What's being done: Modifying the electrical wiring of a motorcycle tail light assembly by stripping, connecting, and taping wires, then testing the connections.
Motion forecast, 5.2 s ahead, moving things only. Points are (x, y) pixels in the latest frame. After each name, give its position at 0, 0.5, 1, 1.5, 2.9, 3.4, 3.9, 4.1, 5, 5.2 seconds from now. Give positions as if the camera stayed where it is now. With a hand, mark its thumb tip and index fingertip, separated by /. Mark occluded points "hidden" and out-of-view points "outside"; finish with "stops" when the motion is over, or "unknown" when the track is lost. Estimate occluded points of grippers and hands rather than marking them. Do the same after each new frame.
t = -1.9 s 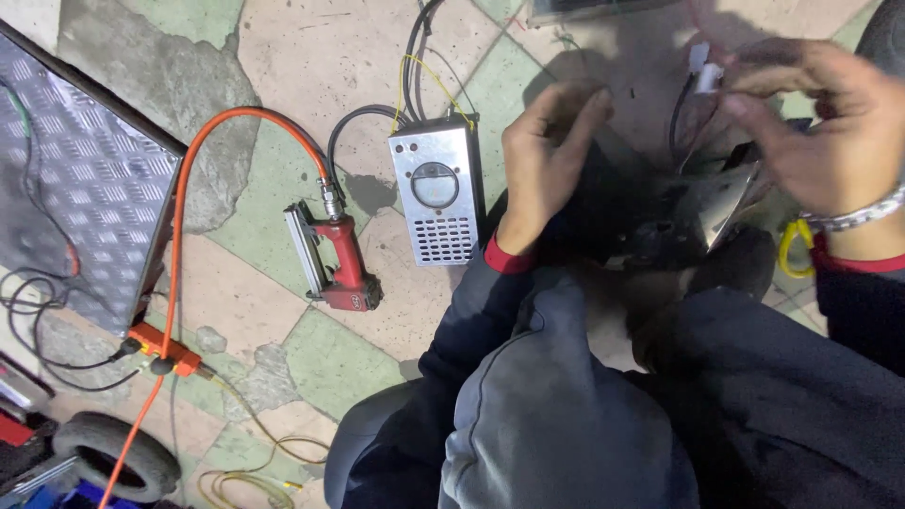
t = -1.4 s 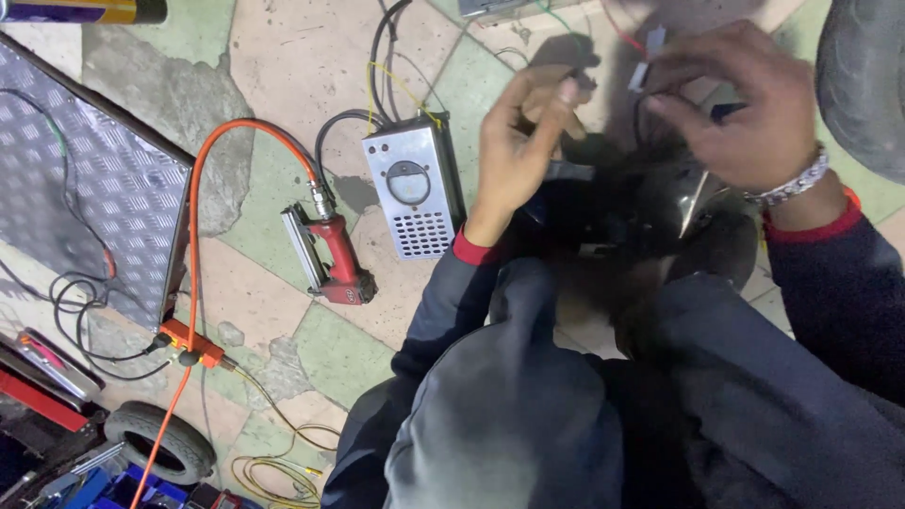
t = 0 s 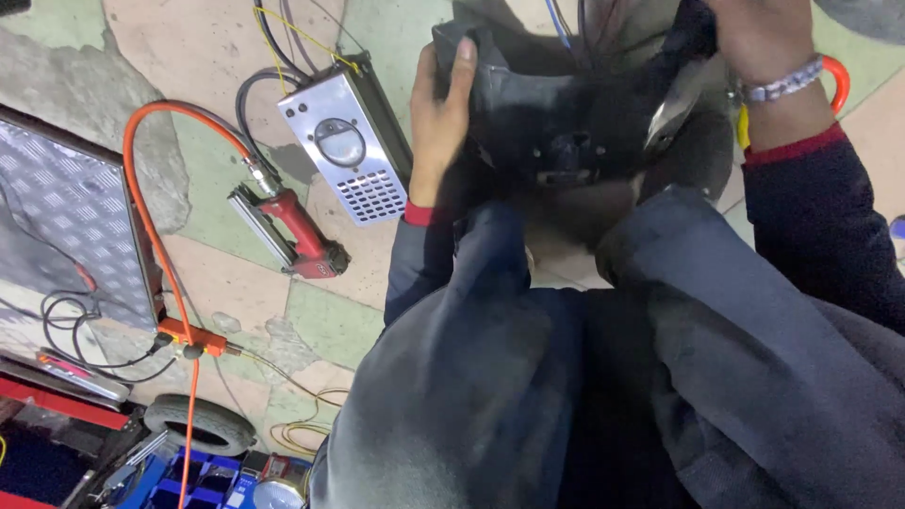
black tail light assembly with wiring and white connectors: (573, 113) (681, 113) (763, 97) (782, 109) (748, 104) (742, 106) (737, 90) (717, 93) (688, 90) (687, 88)
left hand: (466, 56)/(461, 44) (540, 157)/(526, 61) (632, 94)/(622, 32) outside (642, 74)/(667, 19) (650, 124)/(698, 110) (700, 105)/(719, 99) (675, 112)/(677, 102) (678, 49)/(666, 96) (685, 42)/(661, 94)
right hand: outside (868, 86)/(848, 68) outside/(893, 102) (871, 136)/(846, 126) (793, 188)/(812, 164) (779, 191)/(799, 172) (680, 114)/(679, 110) (704, 90)/(697, 92) (680, 107)/(687, 107) (681, 104)/(686, 100)

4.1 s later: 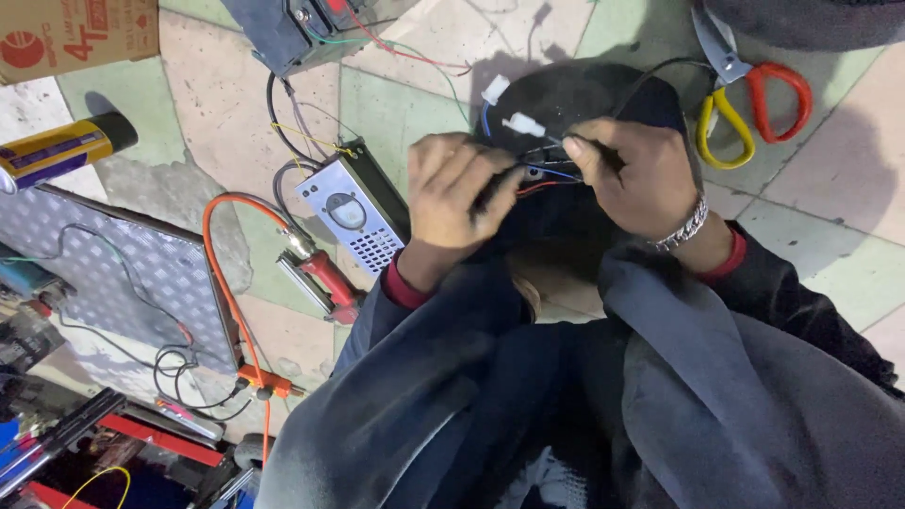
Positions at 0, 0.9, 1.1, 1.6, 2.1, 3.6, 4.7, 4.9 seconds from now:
black tail light assembly with wiring and white connectors: (573, 141) (556, 141) (556, 139) (545, 151) (533, 156) (560, 164) stops
thin green test wire: (431, 65) (423, 64) (424, 59) (402, 77) (378, 55) (389, 111) (421, 102) (421, 98)
left hand: (525, 168)/(520, 161) (528, 114)/(541, 148) (534, 107)/(538, 147) (518, 160)/(525, 197) (422, 148)/(420, 99) (528, 163)/(523, 157) (529, 156)/(531, 113) (526, 140)/(527, 114)
right hand: (572, 137)/(577, 137) (556, 155)/(565, 153) (556, 152)/(564, 148) (571, 136)/(573, 133) (568, 132)/(566, 124) (595, 89)/(585, 85) (591, 94)/(581, 96) (586, 94)/(581, 100)

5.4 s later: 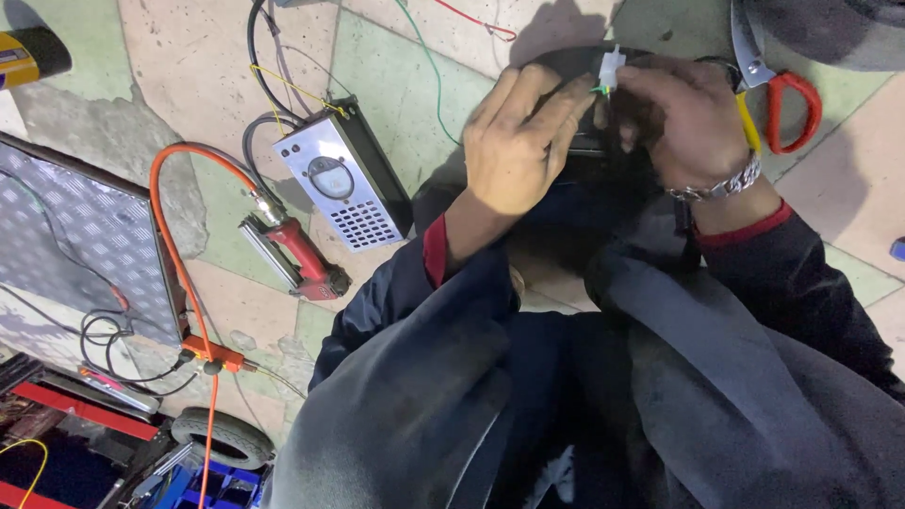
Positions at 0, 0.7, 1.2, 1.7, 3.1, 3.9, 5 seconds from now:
black tail light assembly with wiring and white connectors: (594, 153) (598, 153) (583, 152) (573, 153) (599, 163) (549, 158) (547, 139)
thin green test wire: (437, 78) (437, 71) (440, 72) (415, 71) (415, 71) hidden hidden
thin red test wire: (470, 17) (470, 17) (470, 17) (448, 10) (484, 6) stops
left hand: (582, 96)/(589, 72) (577, 94)/(580, 82) (583, 106)/(570, 75) (525, 58)/(520, 33) (462, 230)/(460, 196) (432, 183)/(426, 200) (445, 129)/(434, 138)
right hand: (633, 68)/(611, 77) (629, 64)/(615, 61) (611, 78)/(613, 36) (625, 65)/(616, 26) (740, 68)/(759, 42) (675, 9)/outside (499, 68)/(524, 54)

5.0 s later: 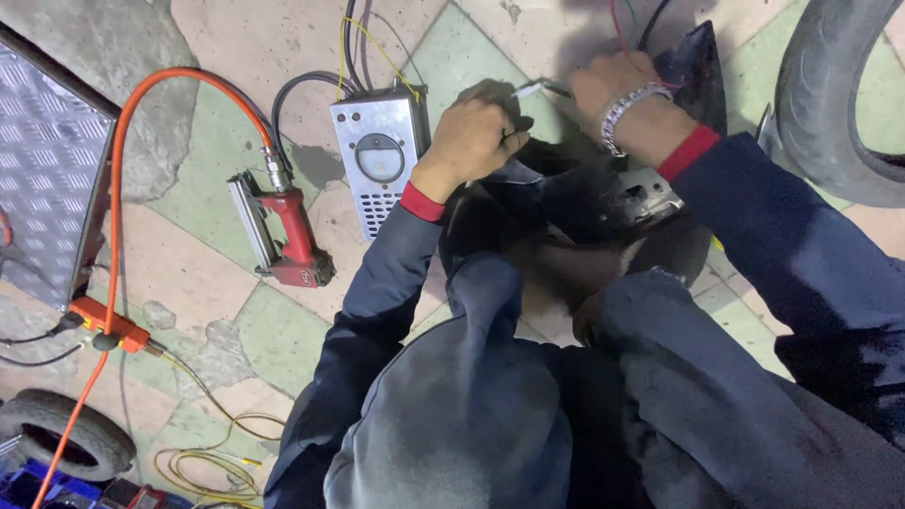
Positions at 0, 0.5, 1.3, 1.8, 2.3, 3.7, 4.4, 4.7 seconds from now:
black tail light assembly with wiring and white connectors: (601, 177) (595, 189) (609, 191) (605, 192) (599, 195) (592, 191) stops
thin green test wire: hidden hidden (630, 153) (624, 154) (574, 132) (577, 130) (577, 126) hidden
thin red test wire: (617, 24) (617, 24) (617, 24) (617, 24) (617, 24) (611, 66) stops
left hand: (521, 134)/(501, 139) (563, 143)/(565, 115) (542, 125)/(545, 120) (539, 124)/(542, 119) (531, 116)/(538, 101) (547, 112)/(550, 100) (547, 111)/(551, 106) (538, 106)/(552, 99)
right hand: (573, 101)/(594, 98) (643, 132)/(626, 120) (681, 98)/(665, 65) (656, 119)/(647, 92) (592, 142)/(592, 117) (590, 131)/(591, 123) (590, 126)/(590, 113) (586, 129)/(585, 117)

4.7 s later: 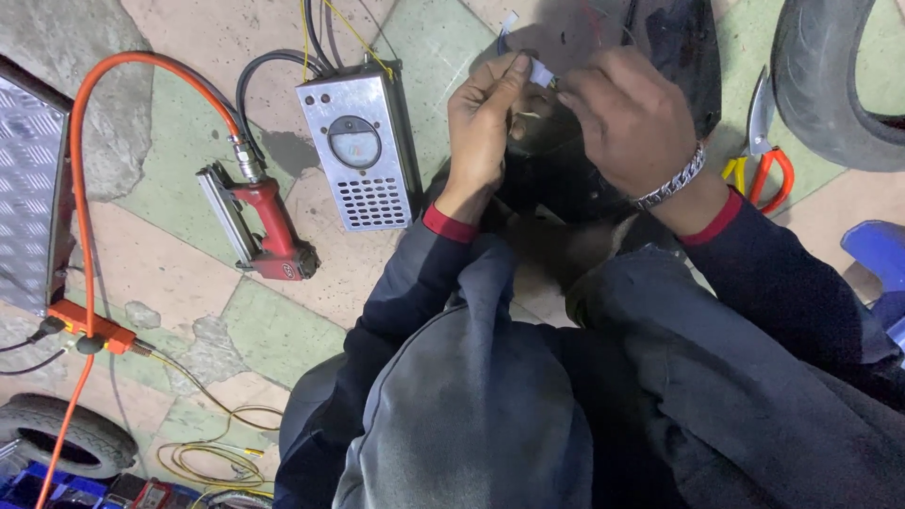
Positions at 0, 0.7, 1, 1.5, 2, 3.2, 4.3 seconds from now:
thin red test wire: (593, 24) hidden hidden hidden hidden hidden (577, 49)
left hand: (517, 68)/(531, 60) (518, 70)/(527, 60) (519, 67)/(530, 61) (516, 66)/(519, 53) (508, 60)/(517, 54) (519, 60)/(522, 54) (513, 64)/(515, 50)
right hand: (571, 92)/(570, 79) (565, 82)/(567, 79) (567, 81)/(562, 64) (564, 79)/(563, 73) (571, 86)/(573, 74) (570, 73)/(573, 67) (599, 51)/(617, 50)

